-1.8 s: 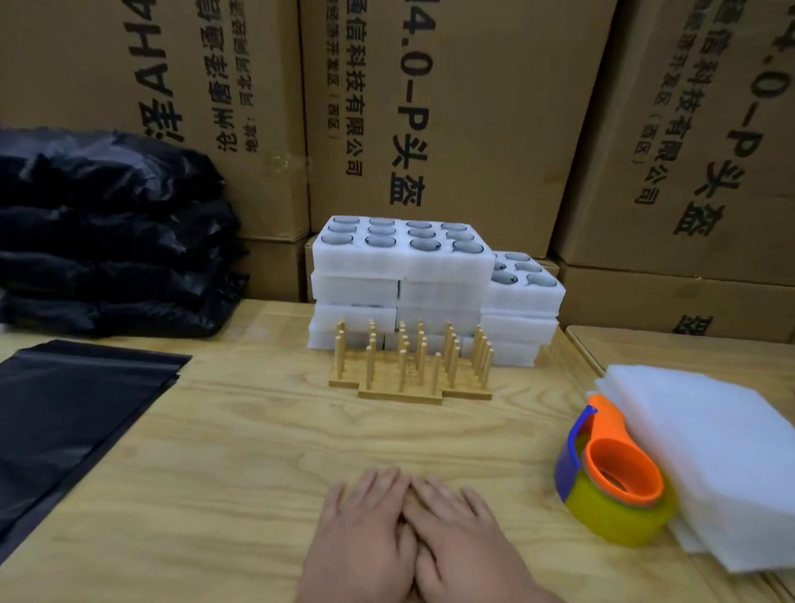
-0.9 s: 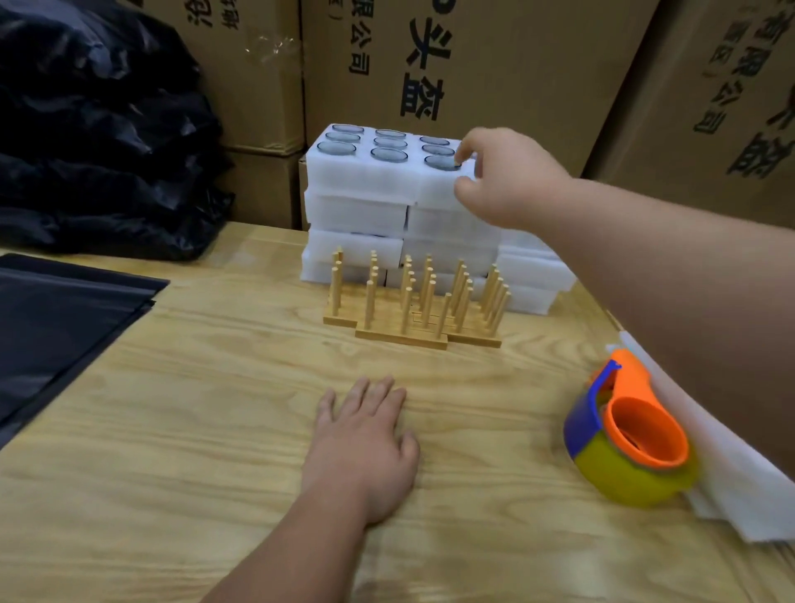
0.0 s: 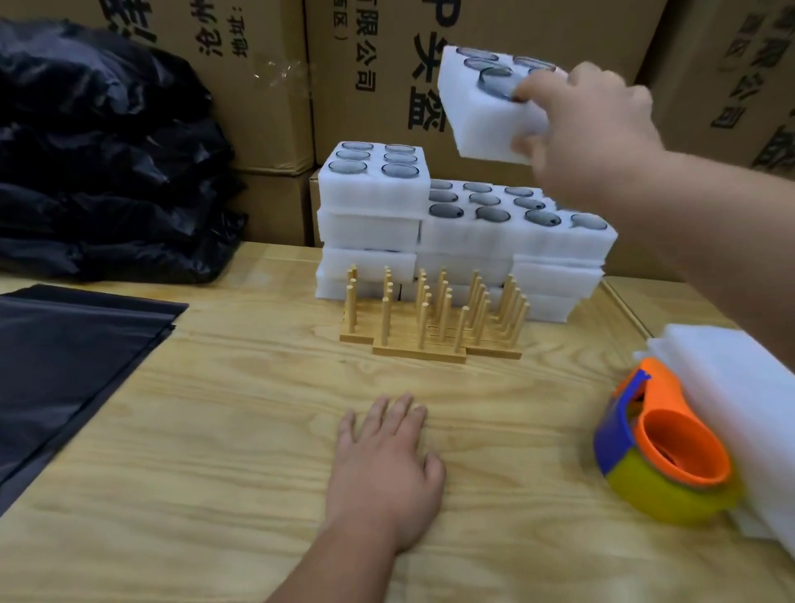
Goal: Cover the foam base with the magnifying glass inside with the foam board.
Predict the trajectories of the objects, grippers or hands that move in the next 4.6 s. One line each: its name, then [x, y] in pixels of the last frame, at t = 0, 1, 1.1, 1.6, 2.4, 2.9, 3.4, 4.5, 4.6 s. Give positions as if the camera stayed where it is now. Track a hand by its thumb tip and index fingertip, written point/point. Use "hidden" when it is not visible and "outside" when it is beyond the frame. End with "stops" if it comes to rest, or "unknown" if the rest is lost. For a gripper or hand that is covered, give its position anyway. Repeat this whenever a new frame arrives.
white foam base holding six glass cups: [499, 102] [473, 463] [472, 461] [471, 489] [477, 515] [479, 521] [477, 519] [474, 515] [433, 516]
thin white foam board: [745, 385] [745, 385] [745, 385] [745, 385] [745, 385] [745, 385] [762, 388] [574, 444] [521, 463]
left hand: [434, 446]/[421, 395] [412, 424]/[410, 379] [416, 426]/[409, 374] [402, 449]/[419, 410] [423, 512]/[426, 432] [426, 514]/[436, 442] [417, 502]/[436, 443] [415, 501]/[431, 440] [410, 495]/[430, 438]
right hand: [524, 131]/[520, 96] [541, 477]/[532, 418] [534, 459]/[518, 412] [552, 467]/[524, 443] [543, 524]/[518, 478] [698, 430]/[675, 429] [767, 401]/outside [642, 390]/[638, 427] [578, 416]/[579, 450]

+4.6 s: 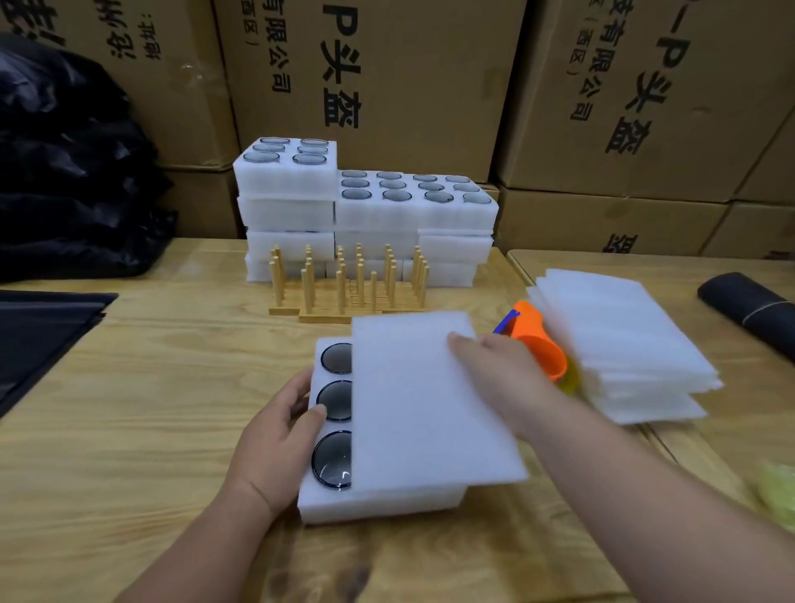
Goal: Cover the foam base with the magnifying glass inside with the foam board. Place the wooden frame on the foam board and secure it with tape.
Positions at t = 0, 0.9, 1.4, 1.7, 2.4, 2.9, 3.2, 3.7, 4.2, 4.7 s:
white foam base holding six glass cups: [340, 429] [379, 506] [376, 507] [379, 508] [384, 507] [383, 508] [384, 509] [389, 502] stops
thin white foam board: [429, 398] [375, 411] [374, 409] [376, 411] [381, 408] stops
left hand: [316, 410]/[333, 366] [320, 406]/[317, 357] [317, 392]/[320, 354] [321, 373]/[329, 357] [341, 403]/[335, 350] [337, 398]/[326, 346] [330, 382]/[327, 314] [426, 388]/[418, 343] [338, 285]/[348, 293] [340, 296]/[332, 315]
right hand: [447, 337]/[453, 365] [398, 370]/[420, 321] [392, 382]/[408, 334] [430, 390]/[420, 350] [430, 389]/[424, 352] [428, 386]/[426, 352] [430, 387]/[426, 354] [444, 377]/[438, 351] [453, 371]/[440, 360] [447, 376]/[433, 366]

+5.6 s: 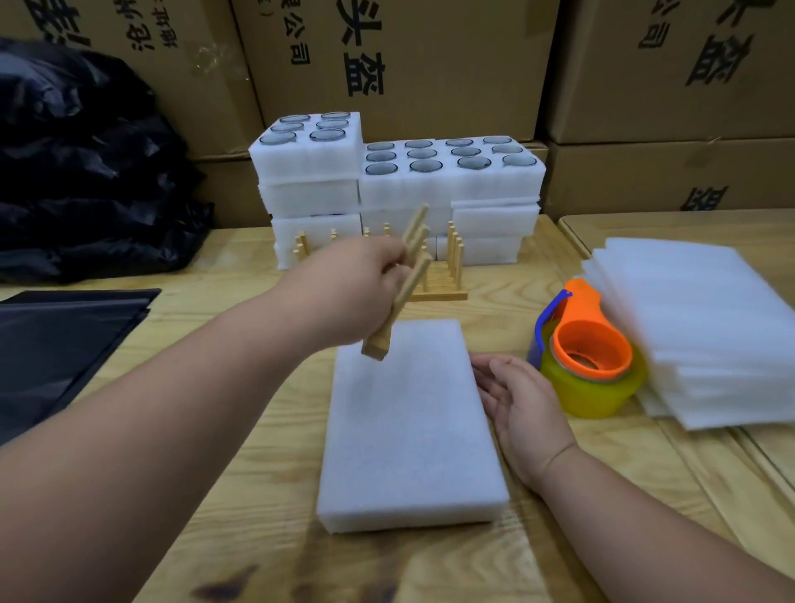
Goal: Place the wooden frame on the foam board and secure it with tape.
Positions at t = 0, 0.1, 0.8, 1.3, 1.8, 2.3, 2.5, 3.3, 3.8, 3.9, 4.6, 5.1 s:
white foam base holding six glass cups: [414, 522] [414, 522] [414, 522] [414, 522] [414, 522] [424, 508] [423, 508] [430, 525] stops
thin white foam board: [407, 410] [407, 410] [407, 410] [407, 410] [407, 410] [423, 405] [422, 405] [416, 404] [416, 404] [416, 404] [416, 404] [372, 419]
wooden frame with three pegs: [397, 292] [407, 313] [413, 378] [409, 384] stops
orange and blue tape dispenser with yellow tape roll: [586, 351] [586, 351] [586, 351] [586, 351] [586, 351] [586, 351] [586, 351] [586, 351] [581, 337] [563, 349] [410, 269] [516, 342]
left hand: [404, 261]/[407, 282] [420, 292]/[414, 313] [395, 359]/[424, 356] [401, 367]/[423, 362] [317, 372]/[324, 355] [350, 401]/[368, 361] [345, 408]/[360, 362] [325, 393]/[358, 367] [328, 393]/[353, 371] [327, 391]/[354, 373] [422, 384]/[387, 285] [297, 383]/[287, 354]
right hand: [488, 364]/[469, 360] [487, 363]/[468, 361] [489, 365]/[467, 362] [489, 364]/[466, 362] [473, 373]/[462, 363] [486, 371]/[474, 351] [485, 371]/[473, 349] [518, 368]/[502, 358] [534, 360]/[550, 294] [539, 345]/[555, 281] [528, 247]/[527, 192] [533, 344]/[542, 287]

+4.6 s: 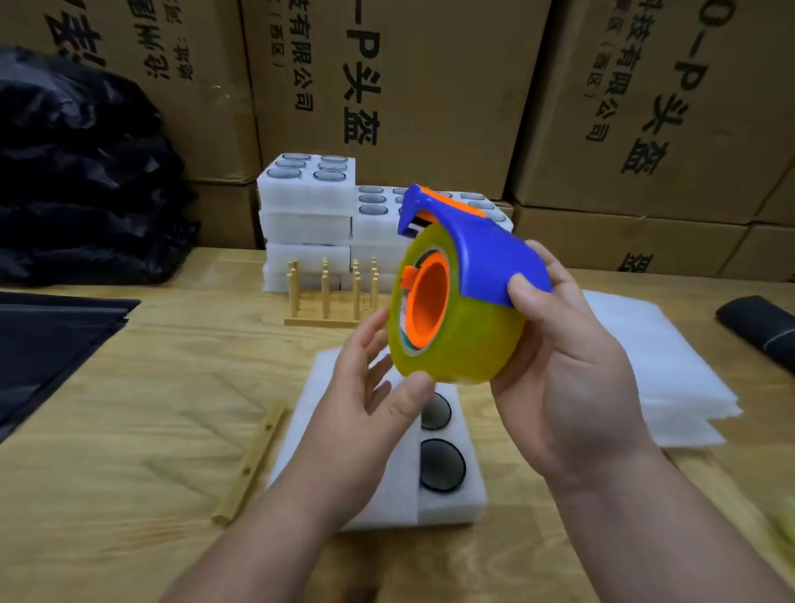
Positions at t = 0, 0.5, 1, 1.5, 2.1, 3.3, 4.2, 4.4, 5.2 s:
thin white foam board: [366, 441] [356, 433] [385, 425] [399, 424] [405, 431] stops
wooden frame with three pegs: [246, 463] [246, 463] [246, 463] [246, 463] [246, 463] [391, 403] [394, 409] stops
orange and blue tape dispenser with yellow tape roll: [462, 288] [501, 357] [491, 381] [491, 381] [491, 381] [491, 381] [518, 393] [514, 384] [521, 291]
left hand: [432, 383]/[396, 308] [296, 393]/[285, 367] [354, 413]/[361, 386] [378, 421]/[357, 382] [157, 462]/[122, 517] [441, 431]/[425, 428] [377, 413]/[356, 378] [378, 408]/[357, 374] [520, 447]/[433, 295]
right hand: [516, 285]/[514, 246] [504, 369]/[514, 321] [454, 401]/[445, 367] [457, 438]/[422, 394] [473, 384]/[458, 368] [462, 382]/[445, 357] [510, 343]/[537, 358] [473, 389]/[512, 387] [545, 332]/[462, 306]

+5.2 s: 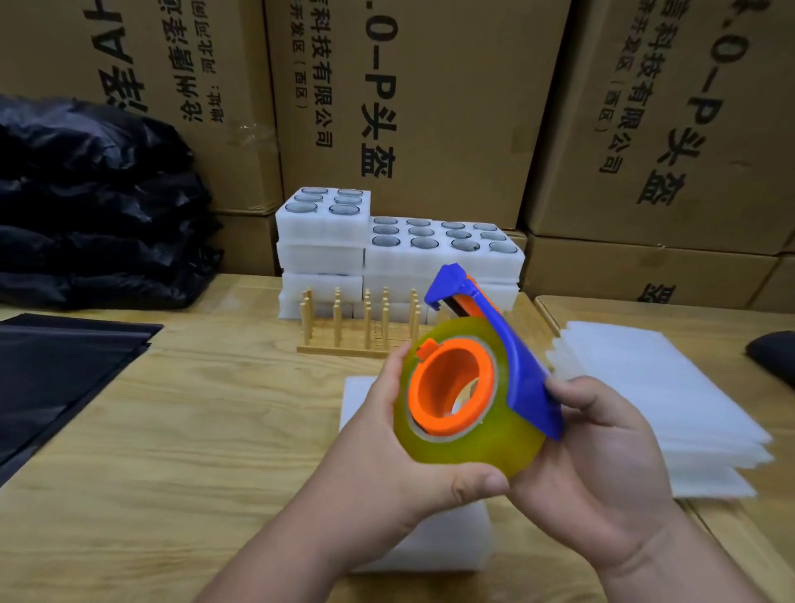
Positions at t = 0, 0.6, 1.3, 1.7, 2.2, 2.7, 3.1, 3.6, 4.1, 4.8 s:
orange and blue tape dispenser with yellow tape roll: [472, 379] [484, 394] hidden [367, 521] hidden [430, 440] [388, 383] [264, 367] [232, 374] [329, 387]
left hand: [515, 500]/[434, 335] [349, 336]/[357, 282] [379, 399]/[391, 394] [377, 392]/[389, 360] [377, 360]/[393, 375] [258, 347]/[268, 357] [289, 415]/[293, 425] [319, 448]/[322, 475] [329, 454]/[323, 473] [319, 412]/[370, 419]
right hand: [542, 380]/[462, 347] [480, 479]/[473, 436] [475, 541]/[456, 479] [468, 552]/[445, 495] [472, 508]/[477, 457] [526, 406]/[522, 403] [453, 340]/[478, 342] [380, 329]/[429, 323] [365, 337]/[414, 325] [408, 360]/[451, 349]

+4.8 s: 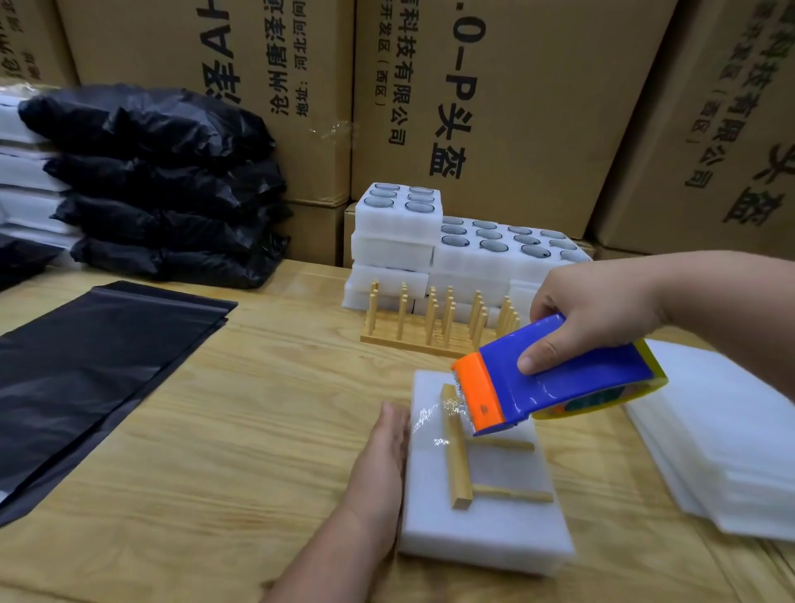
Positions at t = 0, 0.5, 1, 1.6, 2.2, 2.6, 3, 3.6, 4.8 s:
orange and blue tape dispenser with yellow tape roll: [559, 373] [563, 378] [579, 396] [678, 414] [675, 448] [691, 474] [606, 455] [610, 476] [635, 448]
left hand: [399, 400]/[448, 413] [453, 470]/[450, 421] [530, 458]/[532, 388] [539, 469]/[482, 381] [550, 498]/[532, 402] [557, 492]/[541, 402] [587, 506]/[546, 405] [593, 519]/[541, 407] [463, 365]/[451, 320]
right hand: [517, 360]/[545, 354] [518, 362]/[551, 352] [538, 380]/[574, 375] [662, 393]/[669, 399] [659, 429]/[673, 431] [637, 448]/[678, 456] [531, 425]/[561, 409] [557, 408]/[569, 413] [581, 479]/[579, 427]

